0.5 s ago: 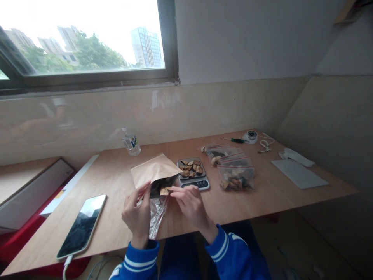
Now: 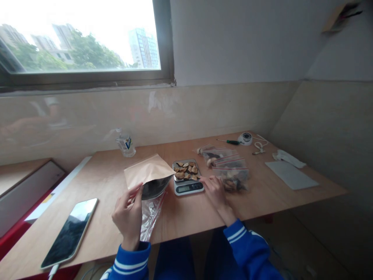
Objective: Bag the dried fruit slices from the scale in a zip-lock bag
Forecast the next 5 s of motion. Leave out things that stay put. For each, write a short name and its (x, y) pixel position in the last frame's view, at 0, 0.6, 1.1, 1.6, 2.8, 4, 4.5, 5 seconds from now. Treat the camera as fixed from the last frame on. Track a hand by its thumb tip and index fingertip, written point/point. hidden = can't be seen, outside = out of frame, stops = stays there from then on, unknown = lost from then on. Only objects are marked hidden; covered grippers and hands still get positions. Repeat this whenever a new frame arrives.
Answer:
brown paper pouch with red label: (149, 176) (150, 177) (149, 180) (148, 181) (145, 178) (150, 180) (139, 155) (139, 155)
clear zip-lock bag: (150, 216) (150, 216) (150, 216) (150, 216) (150, 216) (150, 216) (150, 216) (147, 209)
left hand: (141, 188)/(138, 184) (145, 192)/(142, 187) (147, 200)/(146, 194) (147, 201)/(146, 196) (138, 192)/(135, 188) (145, 203)/(143, 198) (125, 158)/(113, 154) (156, 217)/(149, 220)
right hand: (204, 182)/(199, 181) (179, 205)/(167, 199) (146, 191)/(142, 190) unknown

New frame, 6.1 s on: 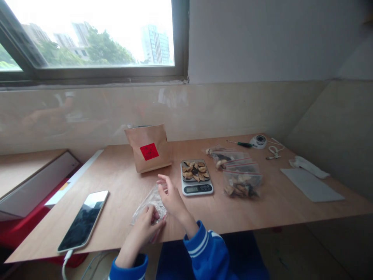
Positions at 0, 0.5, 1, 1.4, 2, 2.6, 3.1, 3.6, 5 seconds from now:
clear zip-lock bag: (150, 206) (148, 205) (158, 193) (163, 162) (166, 166) (161, 168) (174, 172) (167, 175) (165, 173)
dried fruit slices: (195, 171) (195, 171) (195, 171) (195, 171) (195, 171) (195, 171) (195, 171) (195, 171) (186, 169)
left hand: (164, 218)/(157, 220) (160, 214)/(161, 219) (160, 193)/(162, 198) (165, 172)/(167, 177) (172, 179)/(172, 185) (171, 180)/(172, 185) (162, 180)/(163, 188) (168, 180)/(165, 192) (168, 180)/(168, 188)
right hand: (159, 184)/(158, 175) (161, 186)/(165, 168) (166, 184)/(168, 165) (167, 175)/(170, 165) (175, 179)/(173, 180) (173, 180)/(171, 179) (193, 174)/(193, 175) (196, 176)/(209, 167) (175, 173)/(173, 168)

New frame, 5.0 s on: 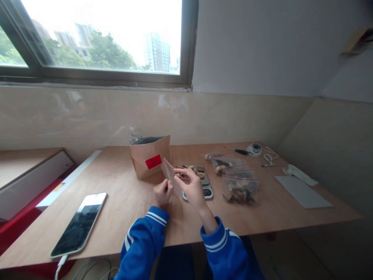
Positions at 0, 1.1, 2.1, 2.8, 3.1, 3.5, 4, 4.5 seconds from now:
dried fruit slices: (189, 173) (193, 172) (180, 181) (171, 177) (170, 178) (171, 192) stops
right hand: (179, 176)/(176, 171) (195, 177)/(196, 171) (178, 166)/(180, 173) (171, 166)/(171, 167) (172, 168)/(170, 164) (188, 170)/(196, 162) (200, 173)/(197, 171) (176, 167)/(172, 166)

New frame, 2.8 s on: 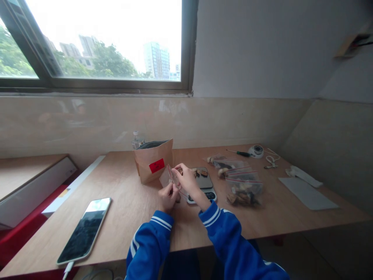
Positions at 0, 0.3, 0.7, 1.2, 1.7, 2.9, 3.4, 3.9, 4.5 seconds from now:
dried fruit slices: (175, 180) (174, 181) (175, 195) (176, 195) (176, 196) (176, 197) stops
right hand: (174, 169)/(174, 170) (176, 171)/(174, 168) (191, 173)/(199, 165) (203, 175)/(199, 174) (180, 170)/(175, 169) (184, 167)/(182, 162) (194, 172)/(191, 170) (208, 162)/(205, 160) (187, 174)/(179, 170)

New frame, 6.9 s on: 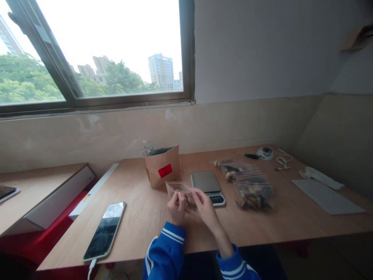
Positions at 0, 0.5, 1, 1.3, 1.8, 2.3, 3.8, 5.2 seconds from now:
clear zip-lock bag: (182, 195) (201, 205) (213, 207) (215, 210) (217, 216) (215, 218) (213, 219) (214, 223)
dried fruit slices: (188, 201) (201, 211) (215, 213) (216, 216) (217, 219) (215, 222) (214, 222) (215, 228)
left hand: (182, 194)/(185, 203) (184, 195)/(180, 191) (191, 200)/(190, 196) (194, 202)/(191, 196) (196, 207)/(194, 205) (198, 208)/(198, 208) (202, 212)/(201, 210) (208, 218)/(207, 216)
right hand: (192, 193)/(187, 190) (216, 194)/(209, 196) (233, 197)/(229, 196) (236, 198)/(229, 197) (240, 207)/(236, 205) (231, 208)/(227, 207) (225, 211)/(223, 210) (217, 216)/(216, 215)

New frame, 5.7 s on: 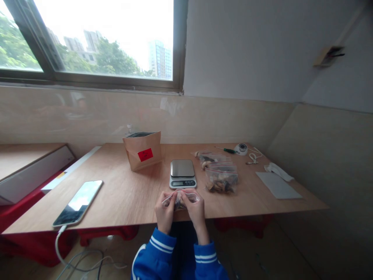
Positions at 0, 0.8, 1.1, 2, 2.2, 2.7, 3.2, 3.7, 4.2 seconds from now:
brown paper pouch with red label: (143, 150) (143, 150) (143, 150) (143, 150) (143, 150) (149, 150) (153, 156) stops
clear zip-lock bag: (180, 200) (194, 198) (231, 183) (221, 181) (221, 181) (222, 181) (221, 182) (218, 180) (218, 180)
dried fruit slices: (180, 204) (192, 207) (229, 190) (219, 188) (219, 189) (219, 188) (219, 189) (216, 187) (216, 187)
left hand: (177, 194)/(175, 198) (160, 189)/(166, 198) (153, 191)/(159, 196) (145, 176)/(124, 165) (141, 165)/(121, 153) (147, 168)/(143, 161) (147, 173)/(145, 162) (154, 181)/(156, 182) (158, 191)/(165, 192)
right hand: (183, 192)/(183, 193) (218, 189)/(209, 195) (251, 174)/(245, 182) (229, 183)/(229, 181) (228, 182)/(229, 181) (228, 182)/(228, 181) (229, 183)/(228, 180) (221, 179)/(221, 181) (163, 193)/(159, 194)

